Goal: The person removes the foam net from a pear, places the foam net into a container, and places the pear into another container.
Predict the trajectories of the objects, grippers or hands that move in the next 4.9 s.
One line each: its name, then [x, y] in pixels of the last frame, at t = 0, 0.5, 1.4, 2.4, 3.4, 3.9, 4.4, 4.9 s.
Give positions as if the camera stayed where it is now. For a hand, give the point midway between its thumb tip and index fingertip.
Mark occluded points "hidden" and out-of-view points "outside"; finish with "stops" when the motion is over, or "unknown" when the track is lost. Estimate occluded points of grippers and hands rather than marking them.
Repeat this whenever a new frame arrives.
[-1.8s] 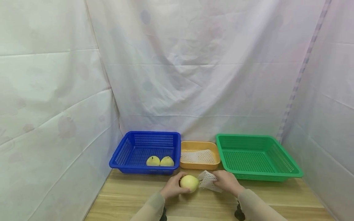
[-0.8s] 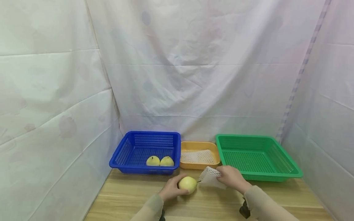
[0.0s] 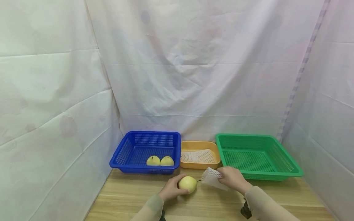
white foam net: [213, 177] [214, 175] [214, 174] [206, 151] [205, 152] stops
right hand: [221, 180] [219, 176] [220, 174] [212, 153] [210, 151] [208, 148] [208, 150] [208, 160]

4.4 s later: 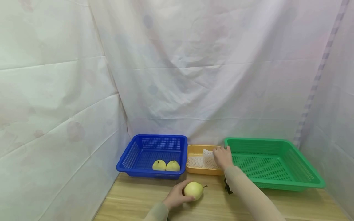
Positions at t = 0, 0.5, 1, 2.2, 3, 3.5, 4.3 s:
right hand: [216, 155] [215, 165] [215, 168] [227, 169] [232, 174] stops

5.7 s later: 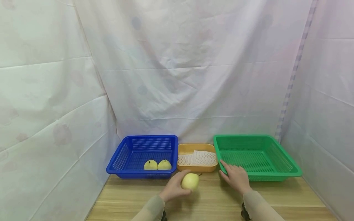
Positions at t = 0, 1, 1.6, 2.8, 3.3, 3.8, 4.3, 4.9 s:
yellow pear: [190, 182] [188, 172] [182, 164] [170, 150] [165, 145] [163, 145] [162, 148] [161, 151]
left hand: [192, 182] [189, 174] [183, 165] [171, 150] [165, 144] [164, 145] [163, 148] [161, 151]

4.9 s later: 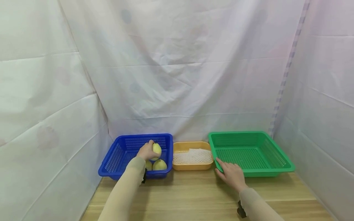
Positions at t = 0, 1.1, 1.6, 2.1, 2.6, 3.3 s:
yellow pear: [155, 150] [161, 153] [141, 152] stops
left hand: [156, 151] [155, 153] [155, 153] [149, 154] [147, 155] [150, 153]

